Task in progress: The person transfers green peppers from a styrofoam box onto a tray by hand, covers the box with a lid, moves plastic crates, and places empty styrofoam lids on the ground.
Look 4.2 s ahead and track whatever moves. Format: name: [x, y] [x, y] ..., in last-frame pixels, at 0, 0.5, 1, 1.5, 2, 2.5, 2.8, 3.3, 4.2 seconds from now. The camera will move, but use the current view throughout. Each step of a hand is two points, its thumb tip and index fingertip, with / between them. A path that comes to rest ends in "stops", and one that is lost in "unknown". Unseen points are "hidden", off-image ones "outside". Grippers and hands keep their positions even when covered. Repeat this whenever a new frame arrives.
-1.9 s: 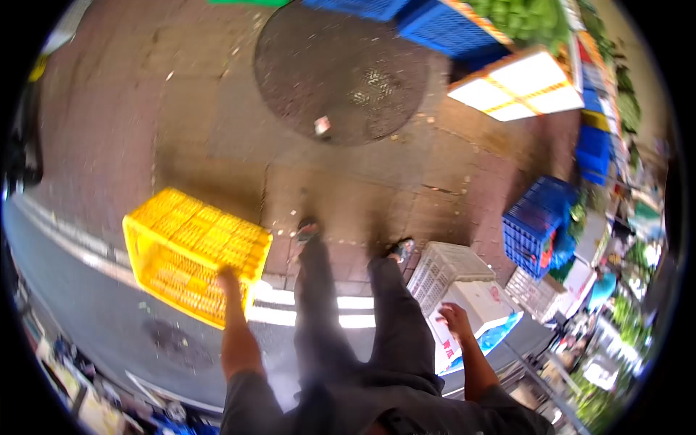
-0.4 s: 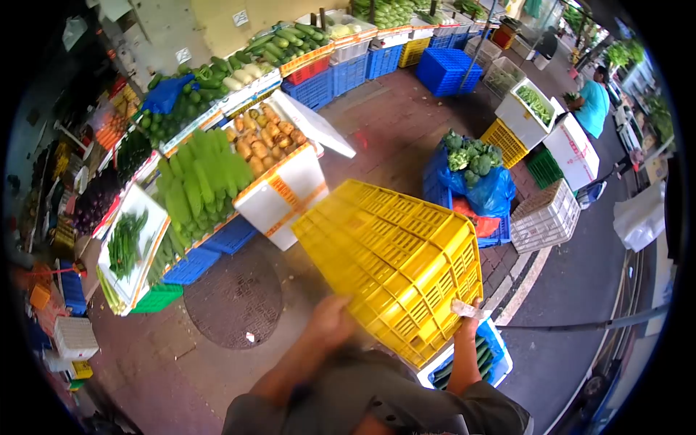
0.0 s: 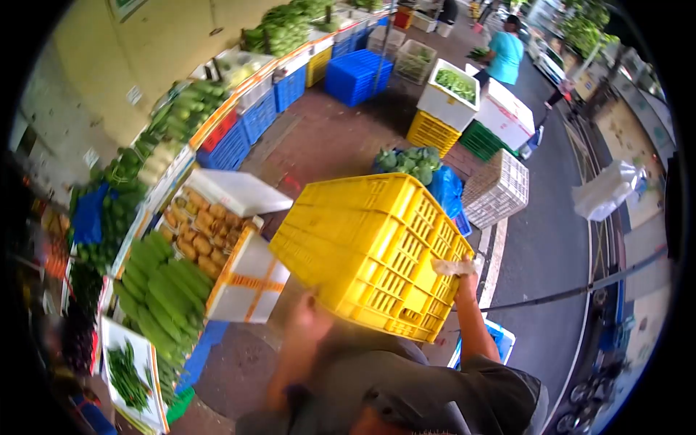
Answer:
yellow plastic crate: [372, 256] [346, 144] [338, 98] [335, 95] [308, 91] [304, 120] [308, 118] [316, 104] [316, 104]
left hand: [316, 287]/[328, 272] [292, 157]/[301, 152] [292, 113]/[299, 112] [306, 114]/[309, 113] [301, 135]/[304, 141] [298, 130]/[299, 142] [292, 140]/[296, 148] [289, 131]/[290, 136] [324, 90]/[325, 91]
right hand: [466, 257]/[457, 258] [418, 150]/[411, 156] [378, 96]/[379, 105] [365, 89]/[370, 91] [339, 78]/[340, 80] [340, 121]/[350, 126] [343, 134]/[347, 137] [338, 138]/[338, 140] [405, 131]/[405, 136]

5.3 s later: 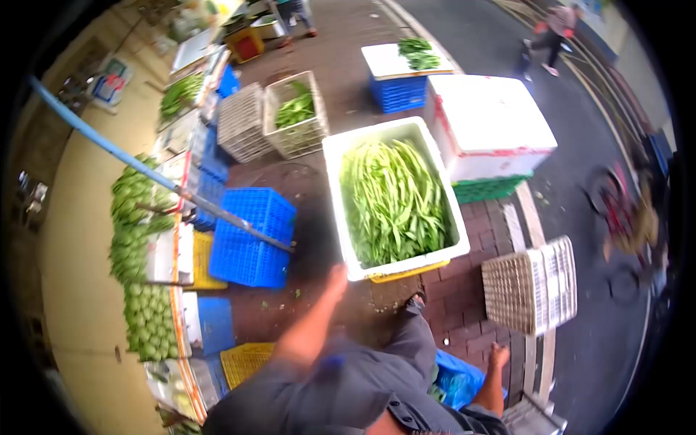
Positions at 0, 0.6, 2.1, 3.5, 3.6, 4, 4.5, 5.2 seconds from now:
off-white plastic crate: [531, 286] [536, 284] [485, 306] [456, 345] [459, 352] [335, 397] [246, 365] [243, 317]
left hand: [346, 262]/[345, 268] [346, 257]/[337, 265] [351, 255]/[346, 262] [273, 367]/[277, 373] [277, 369]/[282, 371] [302, 386]/[312, 386] [221, 376]/[230, 379] [193, 314]/[196, 318]
right hand: [494, 345]/[502, 347] [536, 299]/[552, 296] [510, 320]/[531, 300] [526, 353]/[551, 319] [545, 358]/[567, 323] outside/[436, 405] [249, 378]/[264, 356] [274, 322]/[279, 318]

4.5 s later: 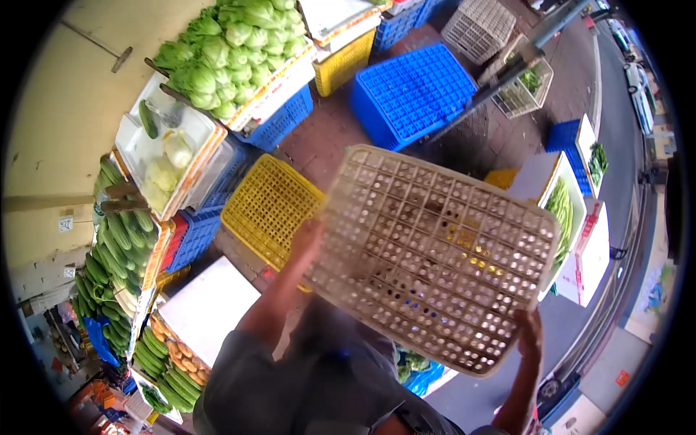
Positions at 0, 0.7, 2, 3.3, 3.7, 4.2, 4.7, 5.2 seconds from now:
off-white plastic crate: [430, 259] [397, 165] [337, 150] [331, 158] stops
left hand: [321, 221]/[319, 229] [339, 105]/[326, 109] [267, 252]/[273, 256] [258, 255]/[258, 259] [288, 313]/[284, 312] [280, 356]/[279, 359] [195, 347]/[192, 352] [205, 340]/[204, 343]
right hand: [520, 314]/[520, 292] [456, 226]/[452, 222] [376, 199]/[376, 203] [377, 205]/[377, 208] [393, 290]/[400, 278] [405, 298]/[408, 294] [377, 307]/[383, 304] [267, 310]/[271, 300]

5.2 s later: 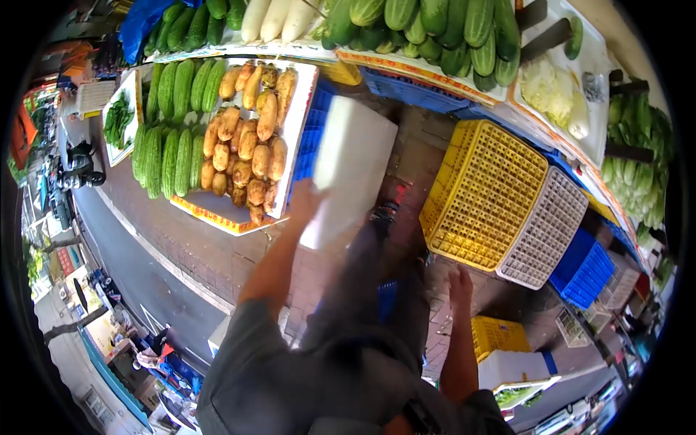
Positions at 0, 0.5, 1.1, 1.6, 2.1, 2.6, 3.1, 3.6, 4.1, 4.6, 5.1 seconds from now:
plain white styrofoam lid: [348, 169] [424, 227] [479, 212] [477, 196] [492, 200] [492, 200] [492, 200] [492, 200] [492, 200] [492, 200] [483, 192]
styrofoam lid with orange tape: [226, 215] [226, 215] [226, 215] [226, 215] [226, 215] [224, 217] [242, 262] [198, 313] [413, 168] [539, 266] [542, 244]
left hand: [330, 193]/[313, 185] [441, 295]/[439, 276] [440, 234]/[428, 220] [454, 200]/[448, 191] [390, 220]/[385, 219] [234, 216]/[236, 229] [227, 292]/[230, 298] [179, 404]/[169, 390] outside/[224, 381] [547, 223]/[533, 211] [456, 200]/[443, 194]
right hand: [452, 273]/[456, 265] [457, 265]/[467, 254] [477, 296]/[479, 287] [475, 268]/[470, 266] [453, 289]/[450, 290] [426, 300]/[427, 301] [444, 287]/[446, 286] [416, 277]/[420, 269] [478, 276]/[481, 268] [516, 351]/[510, 346] [528, 299]/[517, 300]

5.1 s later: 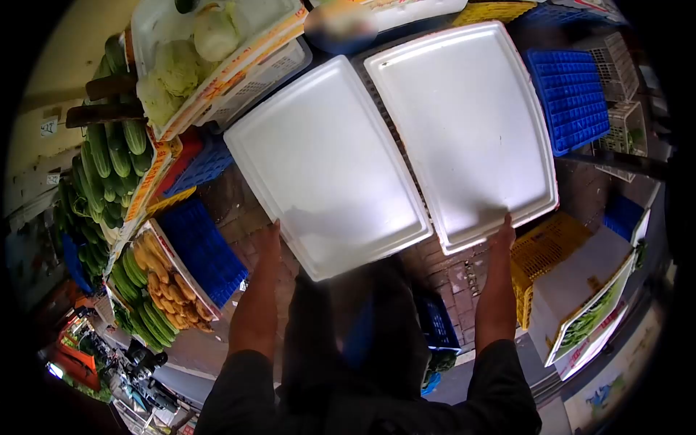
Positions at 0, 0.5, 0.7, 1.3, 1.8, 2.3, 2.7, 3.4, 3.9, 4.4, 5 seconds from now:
styrofoam lid with orange tape: [465, 133] [441, 124] [439, 122] [440, 131] [456, 119] stops
left hand: [277, 220]/[275, 220] [274, 210]/[267, 210] [274, 209]/[270, 210] [269, 212]/[269, 213] [269, 264]/[270, 262] [255, 300]/[255, 297] [307, 347]/[303, 340] [304, 390]/[304, 382] outside [296, 365]/[300, 358] [298, 394]/[292, 381]
right hand: [508, 212]/[498, 223] [486, 190]/[482, 196] [486, 191]/[482, 193] [490, 202]/[481, 199] [370, 336]/[372, 333] [331, 365]/[331, 360] [343, 393]/[338, 391] [336, 408]/[331, 406] [332, 415]/[328, 411] [328, 421]/[324, 417] [320, 421]/[316, 415]

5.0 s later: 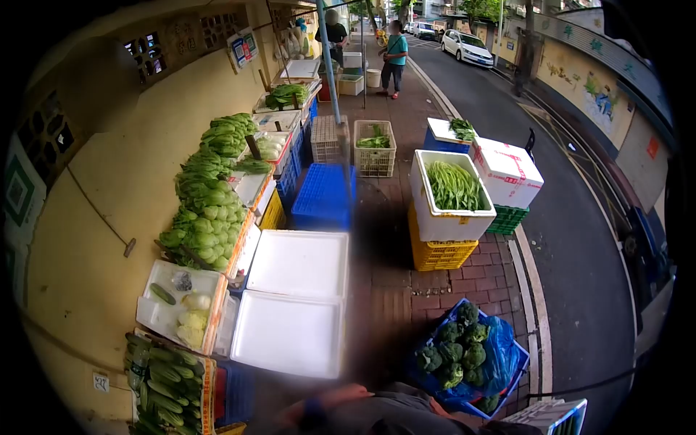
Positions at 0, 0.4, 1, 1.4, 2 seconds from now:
left hand: [371, 395]/[367, 400] [369, 400]/[367, 404] [347, 405]/[340, 408] [325, 407]/[323, 414] [314, 408]/[310, 414]
right hand: [425, 401]/[427, 407] [430, 404]/[430, 410] [441, 403]/[442, 410] [435, 396]/[437, 402] [429, 389]/[431, 390]

